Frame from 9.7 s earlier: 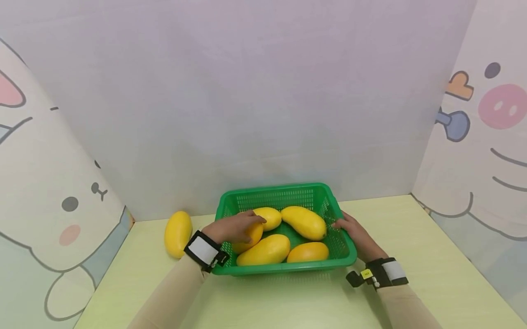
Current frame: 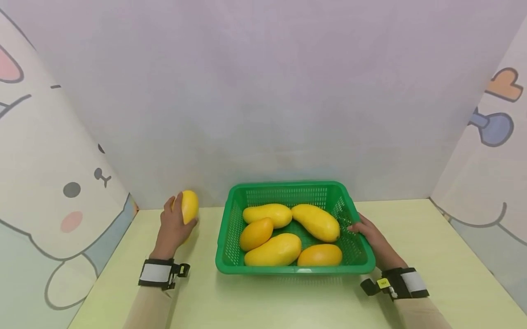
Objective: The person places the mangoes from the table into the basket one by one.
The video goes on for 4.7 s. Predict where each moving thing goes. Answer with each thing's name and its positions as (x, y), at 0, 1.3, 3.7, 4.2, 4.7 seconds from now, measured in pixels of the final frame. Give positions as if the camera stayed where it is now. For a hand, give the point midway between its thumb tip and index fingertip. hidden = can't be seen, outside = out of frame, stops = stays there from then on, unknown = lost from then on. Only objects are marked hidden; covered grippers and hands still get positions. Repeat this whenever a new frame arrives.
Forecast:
long yellow mango: hidden (190, 205) (202, 203) (207, 200) (210, 198)

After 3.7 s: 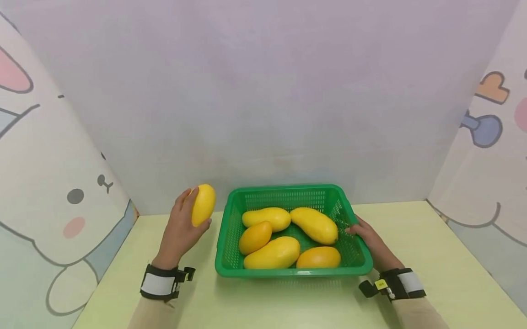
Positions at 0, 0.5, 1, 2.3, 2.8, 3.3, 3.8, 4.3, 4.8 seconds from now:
long yellow mango: (202, 207) (207, 204) (210, 201) (230, 193) (244, 191) (250, 194) (255, 200) (257, 201) (260, 202)
left hand: (207, 204) (212, 201) (217, 198) (239, 187) (253, 187) (260, 191) (265, 196) (267, 198) (270, 200)

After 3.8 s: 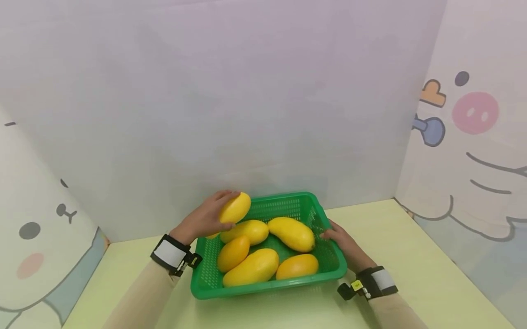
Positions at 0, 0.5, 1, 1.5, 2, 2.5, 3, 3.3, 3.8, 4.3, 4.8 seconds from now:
left hand: (240, 208) (243, 210) (246, 212) (248, 215) (249, 217) (246, 217) (245, 217) (244, 216) (244, 215) (242, 212) (232, 213)

